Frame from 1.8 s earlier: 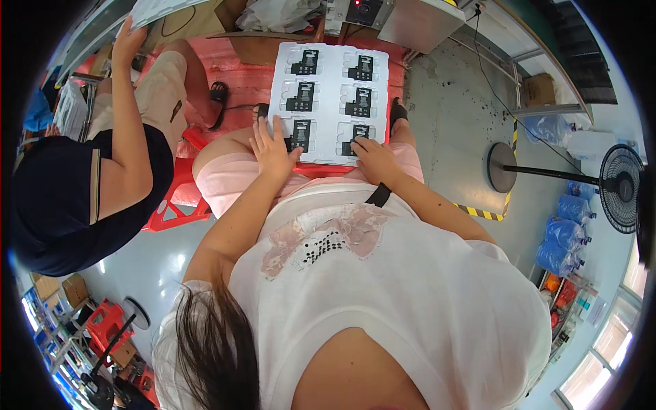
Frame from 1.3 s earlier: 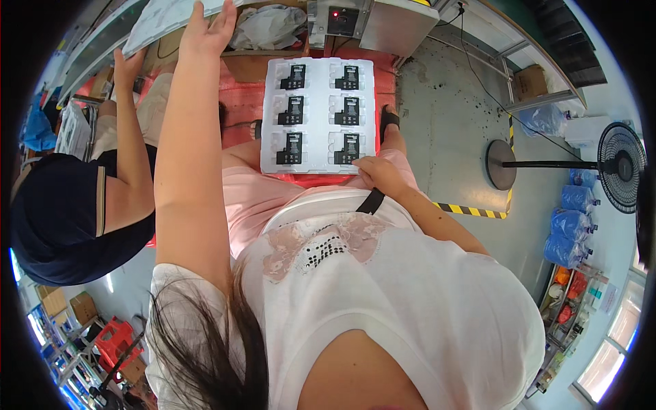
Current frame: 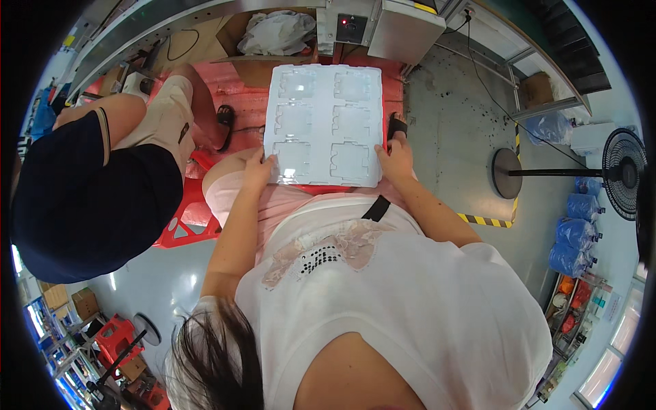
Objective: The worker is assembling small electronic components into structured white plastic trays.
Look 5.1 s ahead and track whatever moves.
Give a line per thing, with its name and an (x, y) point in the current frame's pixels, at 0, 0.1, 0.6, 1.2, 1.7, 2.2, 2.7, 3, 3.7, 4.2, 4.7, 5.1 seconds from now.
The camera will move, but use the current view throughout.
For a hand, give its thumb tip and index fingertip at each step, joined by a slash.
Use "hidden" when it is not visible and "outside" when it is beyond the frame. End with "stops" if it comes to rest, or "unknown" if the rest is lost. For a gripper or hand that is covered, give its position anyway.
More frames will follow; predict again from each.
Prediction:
left hand: (272, 156)/(269, 146) (276, 155)/(270, 144) (278, 152)/(271, 150) (280, 164)/(273, 157) (275, 157)/(273, 150) (285, 156)/(277, 141) (283, 157)/(274, 158) (285, 158)/(277, 161) (283, 155)/(273, 150) (288, 154)/(269, 140) (249, 19)/(247, 4) outside
right hand: (378, 145)/(388, 142) (379, 147)/(387, 143) (379, 142)/(389, 154) (382, 146)/(389, 155) (381, 149)/(385, 163) (381, 158)/(388, 164) (378, 168)/(388, 147) (375, 164)/(385, 163) (375, 161)/(384, 168) (380, 151)/(397, 152) outside outside

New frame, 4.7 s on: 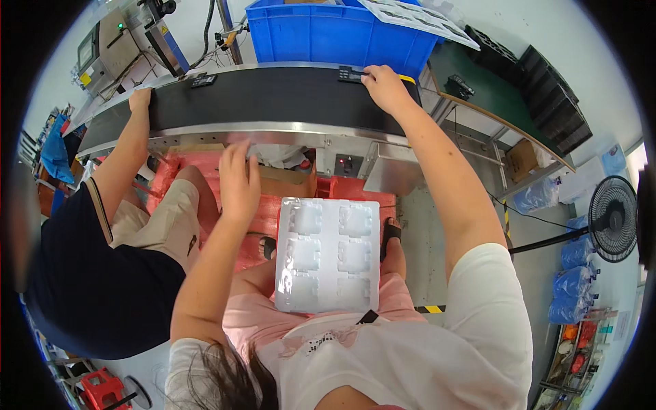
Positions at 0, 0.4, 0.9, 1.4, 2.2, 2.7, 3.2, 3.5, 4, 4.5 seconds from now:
black battery with flex connector: (352, 74) (383, 75) (348, 221) (354, 217) stops
black battery with flex connector: (203, 80) (238, 75) (263, 66) (277, 100) (312, 214) (311, 216) stops
black battery with flex connector: hidden (169, 88) (169, 88) (169, 88) (169, 88) hidden hidden hidden hidden (355, 194)
left hand: (253, 160)/(250, 142) (230, 82)/(231, 72) (239, 75)/(260, 67) (282, 82)/(280, 74) (310, 230)/(312, 213) (302, 231)/(298, 221) (294, 221)/(290, 215) (294, 223)/(287, 215) (284, 82)/(283, 73) (309, 81)/(318, 73)
right hand: (364, 80)/(366, 76) (398, 85)/(400, 76) (353, 223)/(348, 218) (354, 208)/(347, 206) (343, 247)/(346, 226) (352, 253)/(353, 232) (359, 232)/(360, 210) (375, 119)/(380, 103) (379, 75)/(400, 76) (366, 185)/(360, 167)

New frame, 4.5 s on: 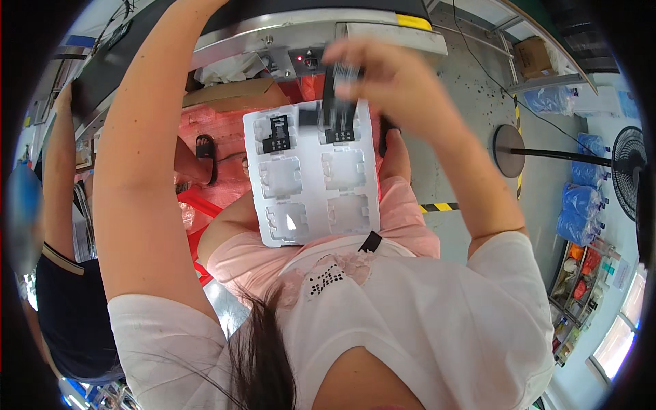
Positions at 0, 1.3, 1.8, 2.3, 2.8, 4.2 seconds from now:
black battery with flex connector: (336, 97) (348, 170) stops
left hand: outside (287, 179)/(274, 172) (230, 94)/(228, 89) (276, 191)/(259, 174) (278, 198)/(270, 188) (217, 217)/(209, 219)
right hand: (348, 87)/(336, 61) (353, 161)/(348, 143) outside outside (306, 203)/(296, 194) (215, 6)/outside

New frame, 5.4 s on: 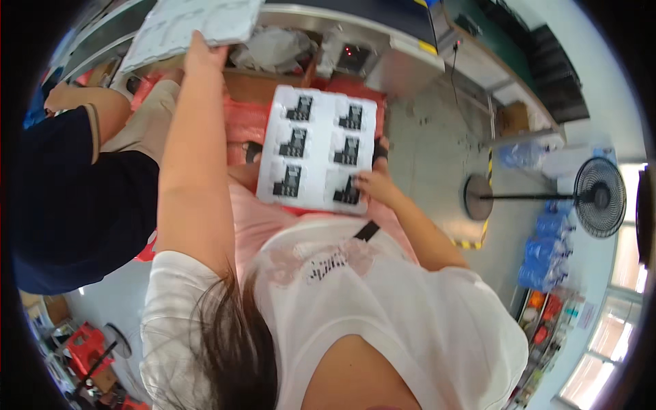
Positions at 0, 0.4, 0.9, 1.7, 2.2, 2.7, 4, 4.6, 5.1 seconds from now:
white plastic six-slot tray: (192, 24) (240, 84) (278, 144) (314, 153) (320, 148) stops
black battery with flex connector: hidden hidden hidden hidden outside outside outside outside (357, 114)
left hand: (196, 31)/(205, 28) (181, 129)/(190, 119) (201, 180)/(207, 171) (255, 169)/(249, 165) (265, 160)/(260, 157) (269, 171)/(258, 181) (306, 125)/(300, 102) outside outside
right hand: (354, 188)/(353, 182) (352, 184)/(347, 175) (346, 212)/(346, 205) (353, 190)/(368, 182) (357, 180)/(368, 181) (358, 185)/(367, 182) outside outside (355, 114)/(353, 108)

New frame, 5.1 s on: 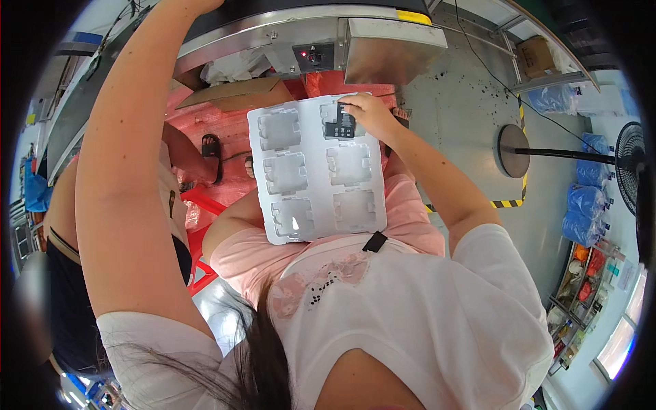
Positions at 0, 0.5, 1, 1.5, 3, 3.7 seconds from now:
black battery with flex connector: outside outside (280, 126) (275, 127) stops
black battery with flex connector: hidden hidden (131, 28) (131, 28) hidden (289, 171)
left hand: outside outside (281, 113)/(279, 110) (277, 143)/(237, 123) outside (297, 168)/(280, 142)
right hand: (344, 110)/(339, 103) (339, 150)/(340, 128) (344, 148)/(340, 131) (323, 86)/(315, 64) (351, 160)/(344, 144) (351, 182)/(344, 161)

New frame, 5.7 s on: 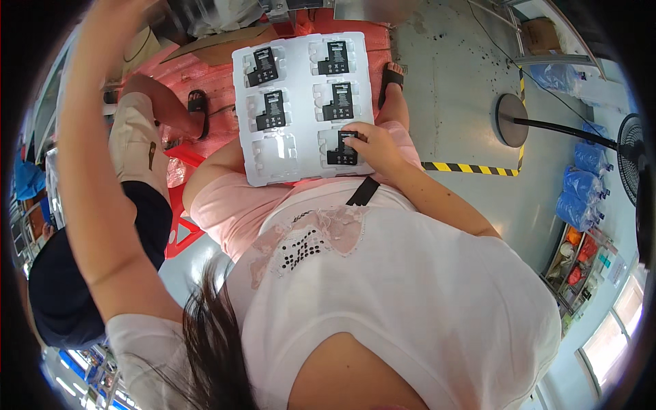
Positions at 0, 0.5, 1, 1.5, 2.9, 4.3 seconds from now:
white plastic six-slot tray: hidden (104, 66) (104, 66) (104, 66) outside outside
black battery with flex connector: (172, 15) (283, 157) stops
left hand: outside (286, 142)/(279, 122) (278, 136)/(242, 119) (287, 71)/(258, 67) (273, 75)/(253, 70) (275, 66)/(258, 63)
right hand: (347, 141)/(345, 130) (360, 167)/(344, 151) (360, 166)/(345, 148) (358, 122)/(359, 104) (380, 23)/(360, 26) (531, 100)/(500, 66)

